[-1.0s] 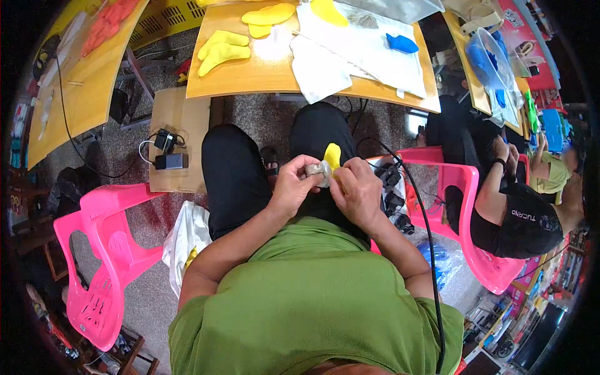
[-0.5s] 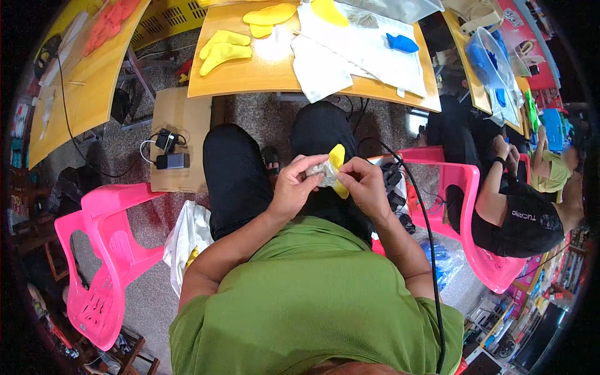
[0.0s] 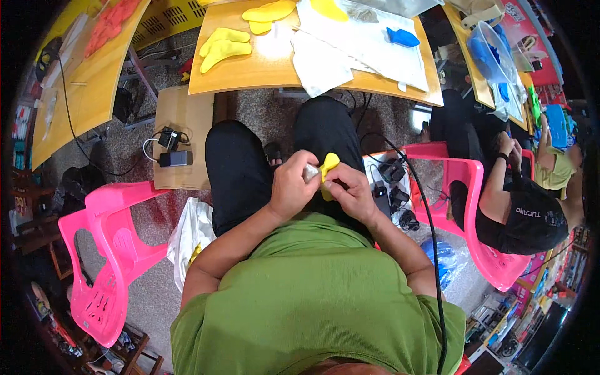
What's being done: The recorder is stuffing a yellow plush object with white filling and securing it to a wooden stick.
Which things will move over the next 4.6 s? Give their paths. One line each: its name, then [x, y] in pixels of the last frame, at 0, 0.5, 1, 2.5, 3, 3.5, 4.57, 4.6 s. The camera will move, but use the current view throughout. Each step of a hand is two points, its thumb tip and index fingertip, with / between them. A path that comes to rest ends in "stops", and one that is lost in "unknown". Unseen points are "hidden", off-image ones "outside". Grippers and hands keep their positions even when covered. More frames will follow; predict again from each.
yellow plush toy shell: [328, 171] [335, 163] [346, 162] [335, 163] [337, 161] [342, 158] [343, 167] [346, 170]
small grey-white filling packet: [312, 172] [320, 170] [339, 173] [335, 174] [339, 172] [343, 172] stops
left hand: [322, 175]/[318, 168] [322, 172]/[322, 165] [331, 172]/[340, 160] [331, 161]/[324, 158] [334, 160]/[336, 151] [332, 151]/[329, 147] [333, 169]/[328, 172] [333, 170]/[328, 174]
right hand: [327, 184]/[328, 181] [336, 171]/[337, 171] [347, 172]/[348, 169] [343, 167]/[347, 162] [344, 166]/[347, 163] [348, 165]/[351, 163] [354, 183]/[345, 164] [353, 186]/[344, 168]

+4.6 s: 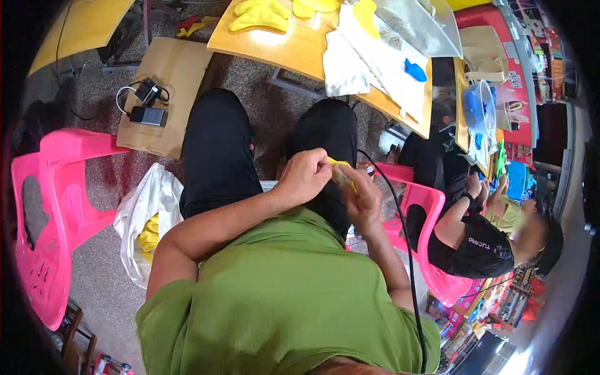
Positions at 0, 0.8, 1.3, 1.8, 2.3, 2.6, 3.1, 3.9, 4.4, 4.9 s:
yellow plush toy shell: [342, 170] [345, 165] [337, 179] [325, 182] [322, 183] [324, 183] [329, 181] [333, 180] [328, 176] [316, 167]
small grey-white filling packet: [339, 175] [361, 180] [358, 189] [337, 173] [332, 171] [334, 173] [341, 177] hidden hidden hidden
left hand: [329, 167]/[322, 170] [307, 162]/[313, 160] [311, 179]/[322, 167] [312, 172]/[322, 167] [315, 178]/[316, 177] [318, 181]/[321, 176] [323, 179]/[326, 172] [337, 184]/[336, 163] [335, 183]/[333, 167] [317, 202]/[327, 159]
right hand: [344, 186]/[344, 168] [352, 177]/[371, 151] [341, 182]/[353, 158] [336, 187]/[338, 166] [334, 190]/[344, 173] [329, 192]/[338, 181] [329, 193]/[347, 183] [339, 193]/[346, 182] [334, 188]/[338, 180] [334, 182]/[340, 172]

